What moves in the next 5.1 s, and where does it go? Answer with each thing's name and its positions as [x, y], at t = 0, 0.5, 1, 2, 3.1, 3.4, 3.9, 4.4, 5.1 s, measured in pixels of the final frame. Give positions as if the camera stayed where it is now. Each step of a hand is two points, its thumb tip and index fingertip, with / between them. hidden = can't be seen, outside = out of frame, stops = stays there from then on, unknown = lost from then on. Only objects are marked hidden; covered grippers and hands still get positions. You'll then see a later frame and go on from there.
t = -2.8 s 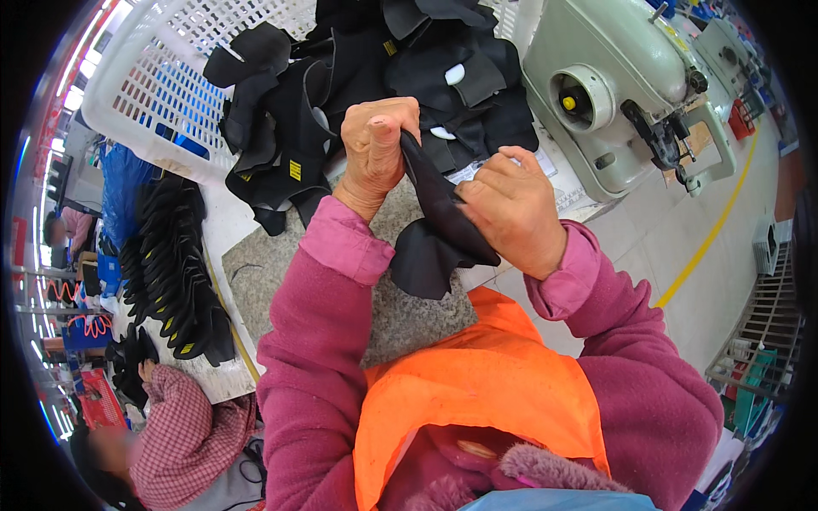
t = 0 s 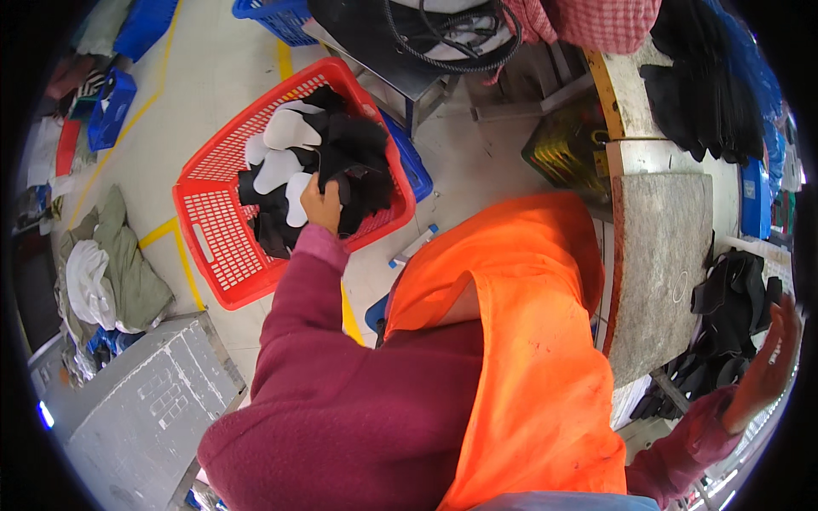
black shoe upper with white foam pad: [340, 156] [557, 220] [631, 245] [707, 280] [681, 289] [663, 361] [648, 367] [630, 385] [641, 411]
left hand: [331, 180]/[328, 173] [516, 282]/[493, 278] [568, 307]/[565, 304] [689, 272]/[677, 200] [674, 276]/[676, 264] [666, 241]/[667, 311] [670, 248]/[662, 339] [676, 310]/[635, 354] [629, 428]/[614, 411]
right hand: [777, 327]/[787, 302] [624, 242]/[677, 164] [661, 286]/[689, 220] [700, 317]/[706, 324] [704, 386]/[729, 366] [708, 366]/[715, 338] [680, 394]/[695, 372] [674, 417]/[686, 384] [649, 423]/[664, 431]

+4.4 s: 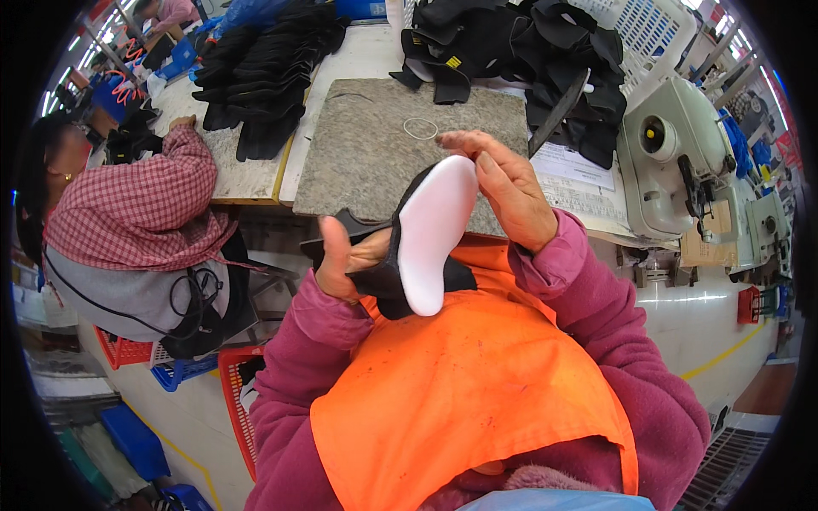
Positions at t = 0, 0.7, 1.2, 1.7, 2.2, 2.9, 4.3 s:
black shoe upper with white foam pad: [409, 240] [430, 230] [419, 219] [414, 175] [410, 165] [449, 93] [618, 68]
left hand: [303, 212]/[418, 216] [452, 245]/[456, 254] [476, 228]/[472, 249] [456, 200]/[458, 199] [443, 190]/[449, 195] [447, 228]/[461, 206] [582, 67]/[596, 54]
right hand: [475, 160]/[439, 146] [483, 200]/[481, 180] [473, 205]/[475, 186] [449, 186]/[449, 156] [458, 182]/[462, 174] [450, 184]/[390, 128] [637, 103]/[634, 82]

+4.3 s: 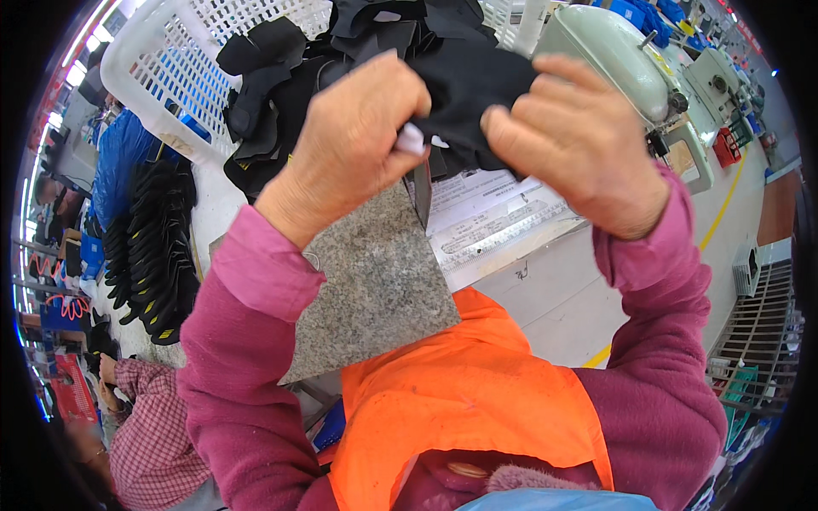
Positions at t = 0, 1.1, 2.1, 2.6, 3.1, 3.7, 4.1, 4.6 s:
black shoe upper with white foam pad: [467, 102] [400, 178] [416, 194] [420, 192] [412, 193] [415, 196] [418, 197] [421, 194]
left hand: [414, 128]/[420, 106] [386, 128]/[370, 119] [407, 141]/[409, 155] [414, 123]/[411, 145] [386, 147]/[410, 156] [403, 151]/[403, 171] [398, 150]/[412, 166] [405, 127]/[399, 156]
right hand: [520, 146]/[502, 122] [461, 206]/[463, 191] [455, 209]/[458, 201] [456, 204]/[453, 192] [457, 210]/[460, 203] [447, 236]/[462, 207] [445, 240]/[461, 210] [436, 225]/[438, 233]

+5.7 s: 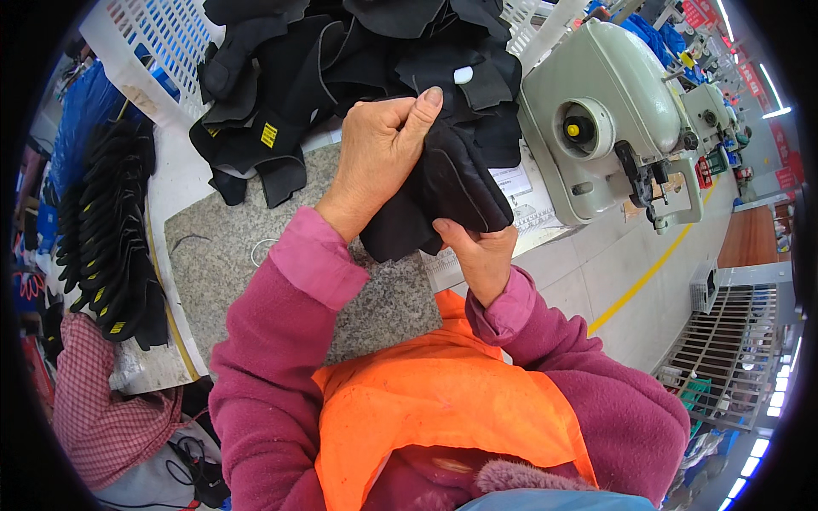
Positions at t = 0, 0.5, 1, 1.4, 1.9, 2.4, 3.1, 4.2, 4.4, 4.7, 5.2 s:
black shoe upper with white foam pad: [445, 185] [445, 180] [448, 182] [462, 187] [451, 180] [435, 190] [440, 188] [445, 196] [442, 201] [453, 212] [443, 208]
left hand: [441, 94]/[406, 138] [453, 96]/[410, 128] [452, 96]/[413, 133] [453, 93]/[413, 130] [444, 98]/[417, 131] [412, 119]/[401, 150] [417, 104]/[420, 123] [412, 62]/[426, 124] [425, 76]/[429, 126] [427, 79]/[428, 126] [419, 69]/[430, 124]
right hand: [433, 224]/[441, 194] [430, 219]/[428, 183] [439, 223]/[437, 186] [436, 220]/[434, 178] [440, 218]/[440, 183] [452, 225]/[480, 242] [439, 222]/[483, 248] [449, 229]/[465, 236] [454, 237]/[471, 244] [481, 255]/[505, 259] [445, 205]/[481, 196]

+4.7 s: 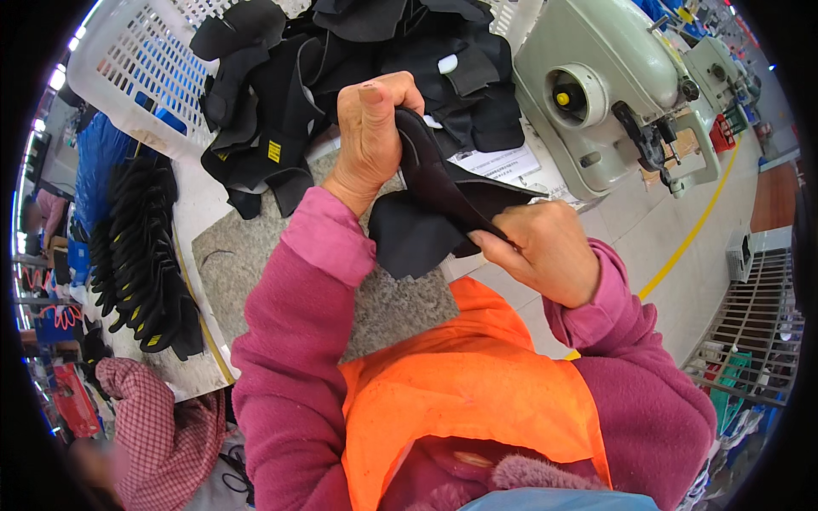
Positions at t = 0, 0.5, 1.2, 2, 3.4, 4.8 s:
black shoe upper with white foam pad: [437, 198] [422, 196] [419, 196] [438, 205] [425, 159] [393, 154]
left hand: [370, 79]/[405, 120] [361, 71]/[406, 117] [353, 54]/[421, 108] [326, 70]/[342, 17] [419, 90]/[402, 111] [357, 132]/[342, 135]
right hand: [478, 239]/[506, 241] [431, 192]/[466, 179] [419, 193]/[464, 198] [442, 56]/[375, 45] [451, 171]/[474, 173] [460, 168]/[476, 168]

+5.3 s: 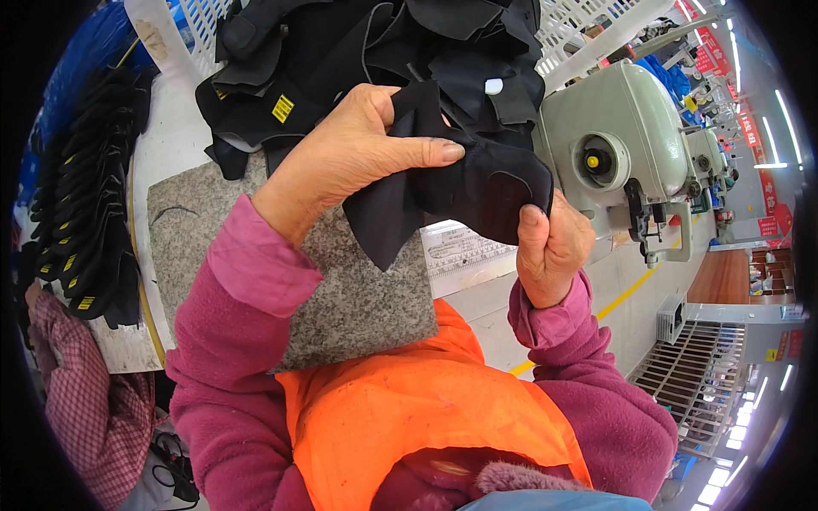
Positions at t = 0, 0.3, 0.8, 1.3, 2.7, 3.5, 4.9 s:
black shoe upper with white foam pad: [454, 181] [481, 173] [485, 176] [495, 179] [498, 182] [479, 190] [457, 179]
left hand: [457, 152]/[445, 134] [475, 133]/[442, 128] [469, 123]/[439, 112] [466, 97]/[441, 100] [483, 82]/[440, 110] [469, 98]/[434, 134] [429, 75]/[417, 76]
right hand: [513, 200]/[524, 206] [506, 206]/[521, 217] [502, 205]/[515, 219] [498, 209]/[514, 219] [501, 204]/[527, 232] [481, 238]/[515, 218] [486, 254]/[518, 211]

